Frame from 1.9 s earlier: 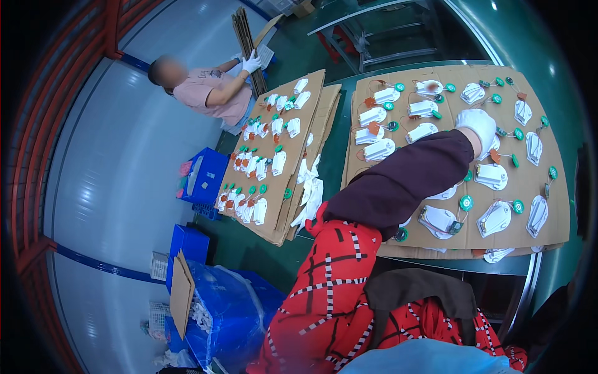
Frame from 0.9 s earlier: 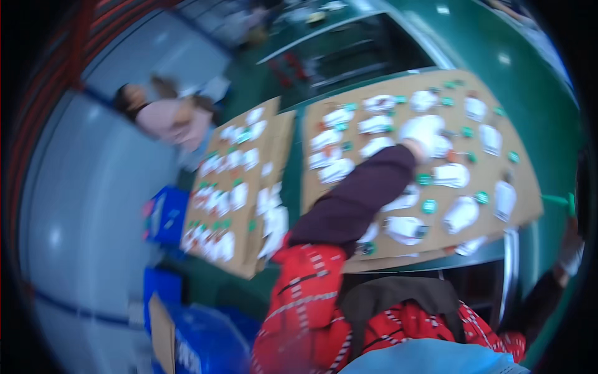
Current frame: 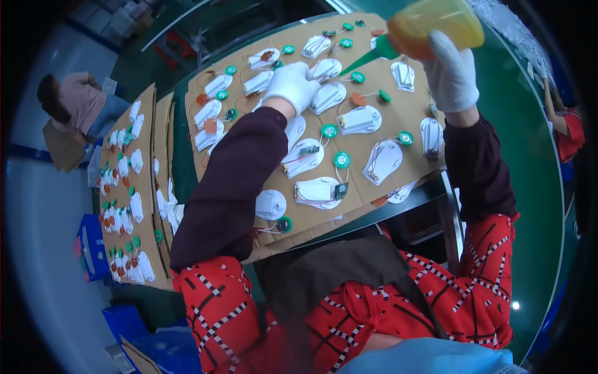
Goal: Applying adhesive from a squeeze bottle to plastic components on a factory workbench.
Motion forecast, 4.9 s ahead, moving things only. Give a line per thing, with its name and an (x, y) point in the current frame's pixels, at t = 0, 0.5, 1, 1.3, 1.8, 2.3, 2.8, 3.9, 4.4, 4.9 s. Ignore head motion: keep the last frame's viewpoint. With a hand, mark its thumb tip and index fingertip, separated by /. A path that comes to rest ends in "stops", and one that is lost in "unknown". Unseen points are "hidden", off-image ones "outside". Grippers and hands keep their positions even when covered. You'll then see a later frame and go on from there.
amber squeeze bottle with green nozzle: (428, 28) (386, 40) (369, 45) (355, 50) (354, 55) (354, 47) (352, 43) (457, 23) (423, 10) (383, 5)
left hand: (315, 85)/(309, 81) (311, 93)/(305, 87) (309, 86)/(306, 85) (308, 86)/(306, 85) (308, 86)/(309, 88) (309, 86)/(310, 89) (310, 88)/(310, 92) (317, 86)/(306, 78) (315, 68)/(302, 65) (317, 63)/(305, 68)
right hand: (439, 32)/(427, 8) (381, 51)/(379, 32) (357, 57)/(355, 25) (342, 70)/(355, 37) (341, 84)/(343, 51) (343, 61)/(343, 26) (342, 65)/(344, 41) (463, 25)/(451, 4) (427, 4)/outside (378, 3)/outside

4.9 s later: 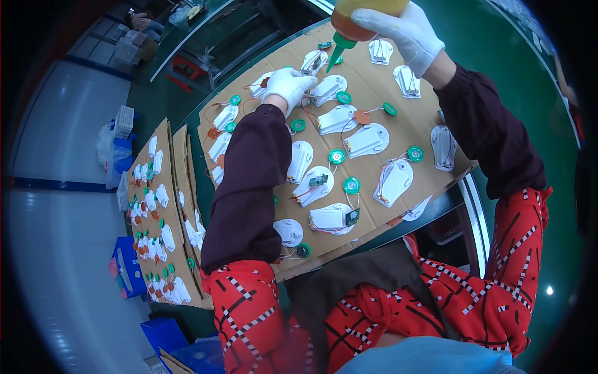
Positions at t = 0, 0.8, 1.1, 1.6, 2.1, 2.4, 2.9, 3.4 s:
amber squeeze bottle with green nozzle: (363, 13) (336, 26) (326, 32) (330, 35) stops
left hand: (315, 80)/(305, 87) (308, 84)/(305, 84) (304, 86)/(303, 84) (308, 86)/(306, 84) stops
right hand: (355, 14)/outside (326, 46)/(329, 23) (315, 54)/(319, 29) (320, 58)/(322, 32) (324, 44)/(329, 28) (321, 37)/(321, 20) (315, 42)/(320, 23) (319, 44)/(321, 19)

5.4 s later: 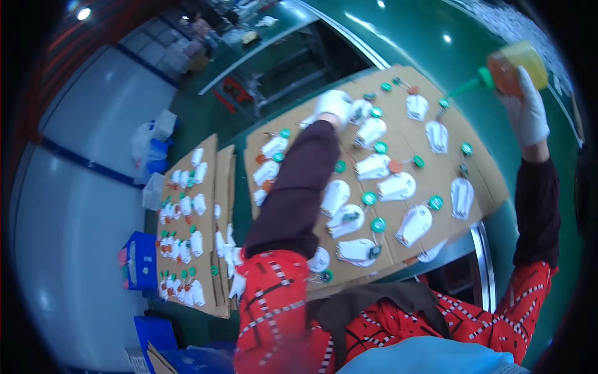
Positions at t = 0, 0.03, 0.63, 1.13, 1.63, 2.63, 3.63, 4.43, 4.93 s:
amber squeeze bottle with green nozzle: (511, 69) (515, 71) (509, 67) (421, 43) (361, 64) (351, 75) (350, 73) (393, 53) (556, 131)
white plastic housing with wires: (360, 111) (360, 111) (370, 99) (352, 102) (352, 109) stops
left hand: (351, 104)/(348, 103) (354, 105)/(349, 103) (358, 102)/(341, 101) (329, 112)/(329, 112) (335, 111)/(333, 110) (331, 113)/(331, 110) (332, 112)/(333, 110) (333, 114)/(332, 109) (327, 99)/(325, 89)
right hand: (520, 73)/(504, 55) (523, 74)/(507, 56) (518, 69)/(502, 55) (416, 41)/(409, 28) (350, 75)/(355, 57) (341, 89)/(340, 65) (341, 85)/(345, 59) (389, 56)/(389, 42) (568, 143)/(558, 113)

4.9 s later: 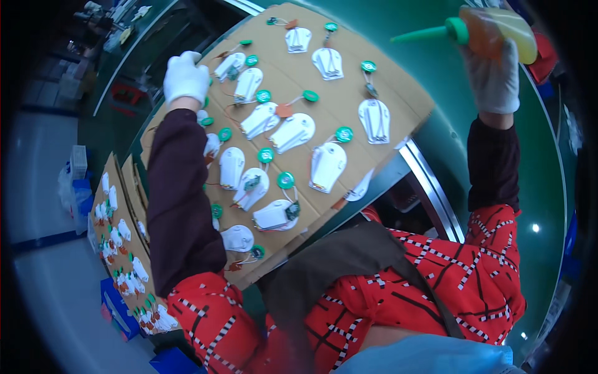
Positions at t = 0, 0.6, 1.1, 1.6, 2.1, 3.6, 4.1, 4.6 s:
amber squeeze bottle with green nozzle: (491, 35) (514, 67) (511, 82) (504, 89) (446, 76) (437, 111) (433, 81) (432, 88)
white plastic housing with wires: (375, 121) (385, 117) (373, 106) (370, 108) (369, 102) stops
left hand: (201, 66)/(197, 57) (378, 131)/(372, 122) (357, 112)/(352, 103) (359, 103)/(348, 98) (344, 103)/(340, 99) stops
right hand: (511, 47)/(490, 17) (523, 79)/(500, 49) (526, 92)/(506, 59) (516, 100)/(500, 71) (445, 92)/(445, 60) (425, 131)/(431, 91) (421, 100)/(426, 66) (413, 109)/(419, 71)

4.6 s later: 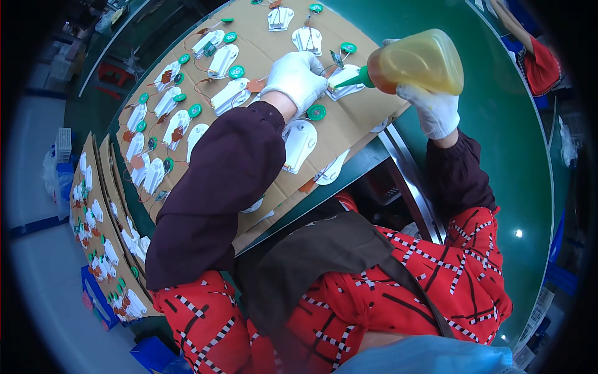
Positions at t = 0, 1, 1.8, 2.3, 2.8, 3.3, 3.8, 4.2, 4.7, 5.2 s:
amber squeeze bottle with green nozzle: (415, 65) (480, 15) (445, 11) outside outside (351, 9) (358, 18) (354, 10) (345, 2) (348, 8)
white plastic housing with wires: (306, 40) (306, 40) (311, 43) (298, 36) (306, 49) (307, 51) (310, 54) (312, 53) stops
left hand: (322, 82)/(317, 77) (298, 69)/(298, 58) (306, 44)/(296, 41) (291, 42)/(286, 42) (284, 44)/(281, 42) stops
right hand: (393, 86)/(402, 47) (493, 7)/outside (465, 3)/outside outside (340, 0)/outside (326, 28)/(339, 5) (336, 36)/(345, 12) (338, 20)/(344, 5) (330, 14)/outside (329, 29)/(338, 6)

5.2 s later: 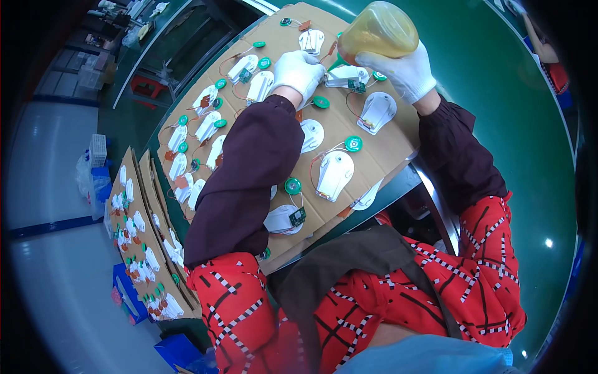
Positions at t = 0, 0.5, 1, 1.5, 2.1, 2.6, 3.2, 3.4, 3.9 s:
amber squeeze bottle with green nozzle: (377, 35) (385, 39) (377, 27) (393, 31) (485, 25) (479, 32) outside outside (310, 4)
white plastic housing with wires: (311, 41) (311, 41) (311, 41) (311, 41) (313, 42) (317, 47) (317, 53) stops
left hand: (320, 69)/(316, 67) (322, 70)/(319, 68) (322, 70)/(318, 68) (319, 71)/(316, 68) (311, 41)/(302, 41) (318, 45)/(303, 47) (292, 54)/(291, 52) stops
right hand: (361, 59)/(368, 32) (370, 59)/(373, 33) (365, 44)/(369, 24) (381, 48)/(384, 23) (498, 28)/(478, 10) (491, 36)/(473, 17) (349, 6)/outside (313, 12)/outside (297, 24)/outside

